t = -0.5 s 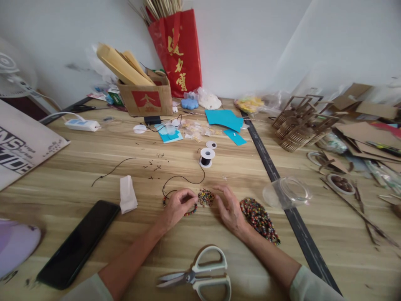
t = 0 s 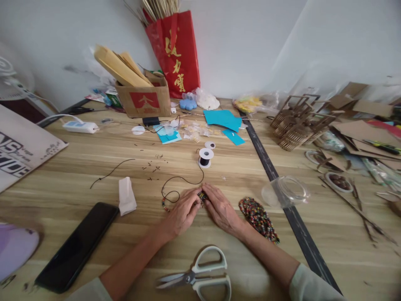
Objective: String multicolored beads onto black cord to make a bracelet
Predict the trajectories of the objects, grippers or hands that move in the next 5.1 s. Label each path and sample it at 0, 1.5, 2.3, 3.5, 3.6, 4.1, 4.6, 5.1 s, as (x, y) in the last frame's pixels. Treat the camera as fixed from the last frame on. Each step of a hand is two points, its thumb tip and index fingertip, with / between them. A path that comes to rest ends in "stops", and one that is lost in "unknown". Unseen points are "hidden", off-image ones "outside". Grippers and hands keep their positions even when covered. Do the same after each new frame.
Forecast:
black cord strung with beads: (167, 205) (188, 212) (189, 212) (189, 212) (188, 212) (185, 214) (185, 214) (183, 207)
left hand: (199, 204)/(202, 208) (197, 196)/(197, 201) (197, 196)/(196, 201) (197, 196)/(196, 201) (197, 196)/(196, 201) (194, 194)/(196, 197) (196, 195)/(195, 199) (200, 202)/(200, 205)
right hand: (207, 202)/(201, 187) (217, 203)/(204, 189) (217, 200)/(210, 192) (217, 199)/(214, 201) (217, 199)/(214, 201) (216, 198)/(213, 201) (212, 200)/(209, 201) (210, 203)/(206, 204)

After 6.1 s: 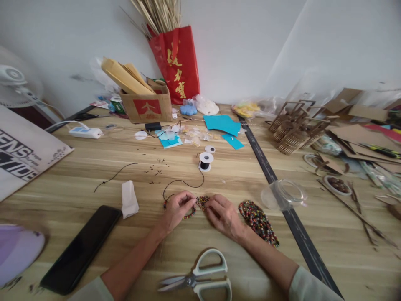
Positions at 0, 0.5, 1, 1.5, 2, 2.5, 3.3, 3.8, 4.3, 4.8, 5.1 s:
black cord strung with beads: (188, 216) (188, 216) (189, 216) (189, 215) (169, 206) stops
left hand: (198, 200)/(195, 204) (198, 200)/(195, 204) (198, 201)/(195, 204) (198, 202)/(196, 206) (200, 210)/(201, 213) stops

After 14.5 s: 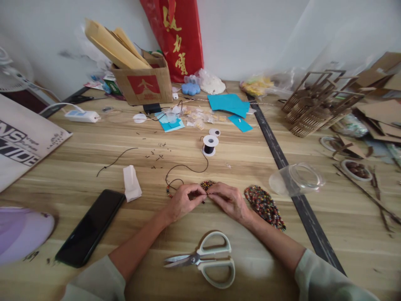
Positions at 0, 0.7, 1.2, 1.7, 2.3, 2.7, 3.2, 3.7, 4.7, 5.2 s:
left hand: (206, 197)/(206, 200) (205, 197)/(205, 200) (205, 197)/(205, 200) (206, 197)/(206, 199) (206, 198)/(208, 196) (206, 198)/(207, 197) (206, 197)/(206, 197) (207, 197)/(208, 196) (204, 199)/(208, 202) (209, 210)/(212, 212)
right hand: (210, 197)/(206, 196) (210, 196)/(205, 196) (209, 196)/(206, 197) (209, 197)/(207, 196) (209, 198)/(207, 198) (209, 199)/(207, 198) (210, 198)/(208, 199) (211, 197)/(210, 199) (215, 194)/(214, 196) (216, 192)/(215, 194)

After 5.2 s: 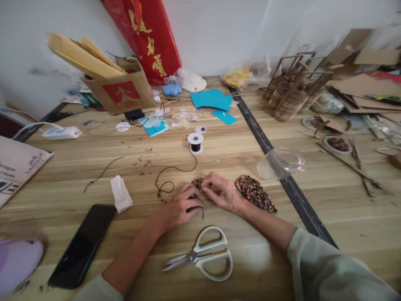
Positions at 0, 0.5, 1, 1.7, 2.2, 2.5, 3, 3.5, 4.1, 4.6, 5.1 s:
left hand: (201, 208)/(204, 209) (199, 200)/(200, 204) (193, 192)/(192, 194) (196, 195)/(198, 188) (198, 196)/(196, 195) (197, 193)/(195, 196) (196, 191)/(194, 196) (197, 193)/(194, 196) stops
right hand: (204, 189)/(203, 191) (204, 188)/(201, 188) (202, 193)/(196, 189) (202, 195)/(197, 195) (201, 194)/(198, 191) (201, 194)/(200, 194) (202, 193)/(197, 193) stops

